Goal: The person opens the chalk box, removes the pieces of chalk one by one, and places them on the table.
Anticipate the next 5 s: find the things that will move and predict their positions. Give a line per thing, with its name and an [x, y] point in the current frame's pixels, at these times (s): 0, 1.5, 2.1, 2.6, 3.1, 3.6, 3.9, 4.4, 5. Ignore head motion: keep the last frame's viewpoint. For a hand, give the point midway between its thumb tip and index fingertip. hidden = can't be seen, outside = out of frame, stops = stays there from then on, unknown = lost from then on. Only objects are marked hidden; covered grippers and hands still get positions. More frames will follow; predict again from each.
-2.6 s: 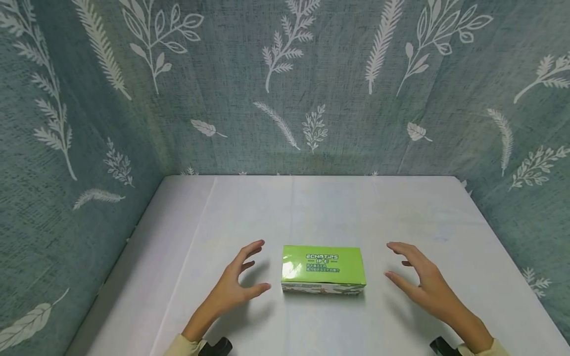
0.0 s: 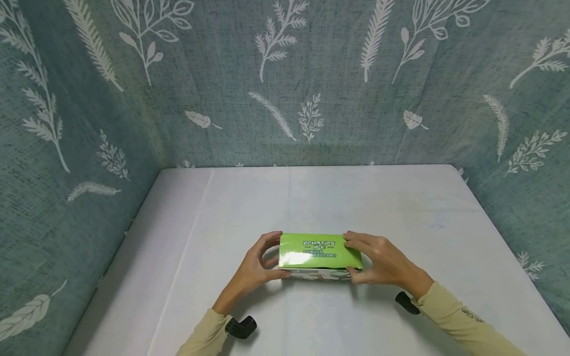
left hand: [279, 253] [286, 252] [284, 250] [285, 248] [284, 245] [283, 245] [283, 249] [284, 252] [282, 241]
right hand: [340, 256] [338, 254] [336, 254] [337, 251] [336, 248] [337, 251] [338, 253] [339, 251] [349, 244]

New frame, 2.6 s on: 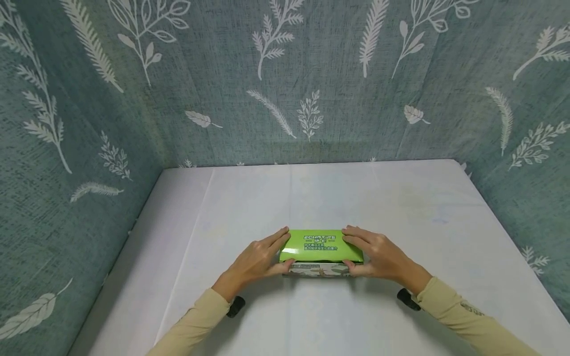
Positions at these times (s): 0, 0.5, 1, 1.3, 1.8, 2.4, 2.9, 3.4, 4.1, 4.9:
left hand: [285, 245] [283, 243] [283, 242] [283, 247] [284, 250] [282, 239] [280, 231] [276, 227] [272, 220] [289, 250]
right hand: [336, 248] [336, 245] [337, 248] [337, 250] [339, 248] [348, 241] [352, 228] [349, 215] [332, 236] [339, 248]

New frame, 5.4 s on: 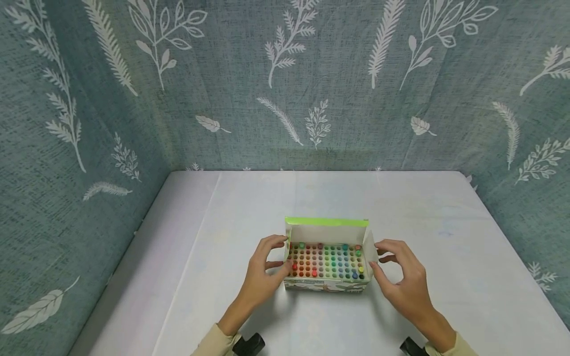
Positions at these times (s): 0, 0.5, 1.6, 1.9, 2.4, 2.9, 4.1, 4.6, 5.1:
yellow-green chalk stick: [361, 268] [361, 268] hidden hidden hidden [361, 268] [369, 259] [380, 247] [392, 234]
left hand: [283, 248] [272, 245] [277, 247] [277, 248] [277, 248] [282, 255] stops
right hand: [365, 253] [378, 259] [350, 272] [349, 272] [349, 273] [349, 271] [369, 252] [387, 240] [401, 227]

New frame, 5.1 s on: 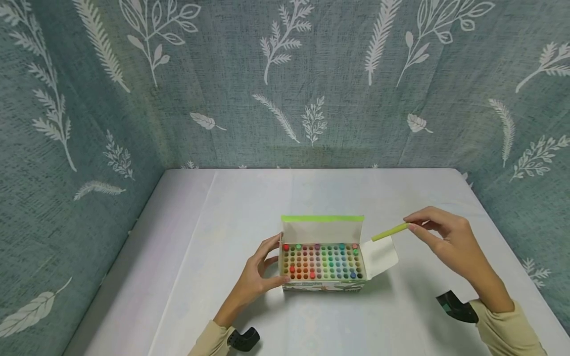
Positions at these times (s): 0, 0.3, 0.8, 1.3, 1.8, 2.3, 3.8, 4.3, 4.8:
yellow-green chalk stick: [389, 232] [391, 225] [388, 220] [384, 218] [384, 221] stops
right hand: [398, 225] [402, 221] [396, 215] [392, 213] [390, 217] [389, 218] [390, 219] [389, 213] [384, 218]

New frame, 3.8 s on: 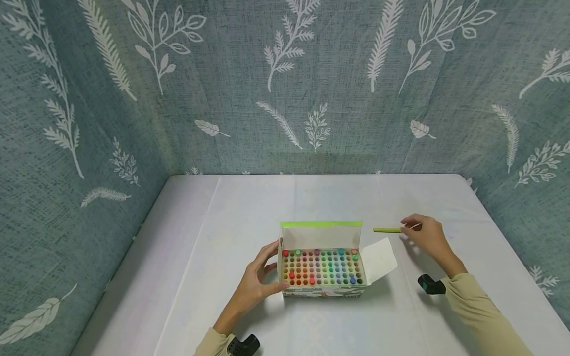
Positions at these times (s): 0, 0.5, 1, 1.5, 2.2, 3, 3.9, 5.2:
right hand: [393, 224] [393, 219] [388, 224] [376, 237] [351, 270] [345, 279] [343, 283] [345, 276]

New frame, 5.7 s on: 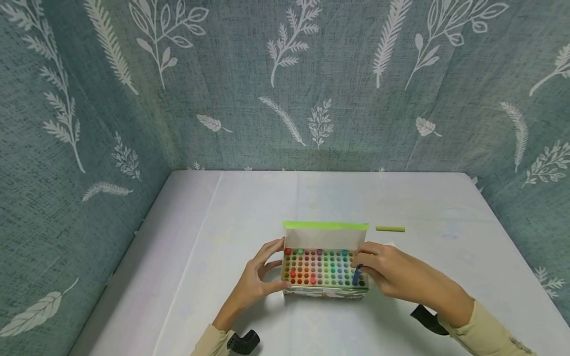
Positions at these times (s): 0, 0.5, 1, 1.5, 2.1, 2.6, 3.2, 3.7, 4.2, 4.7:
blue chalk stick: [357, 275] [364, 256] [373, 243] [385, 230] [391, 222] [393, 226] [393, 234] stops
right hand: [349, 269] [367, 251] [381, 234] [393, 220] [397, 216] [400, 223] [398, 232] [398, 234] stops

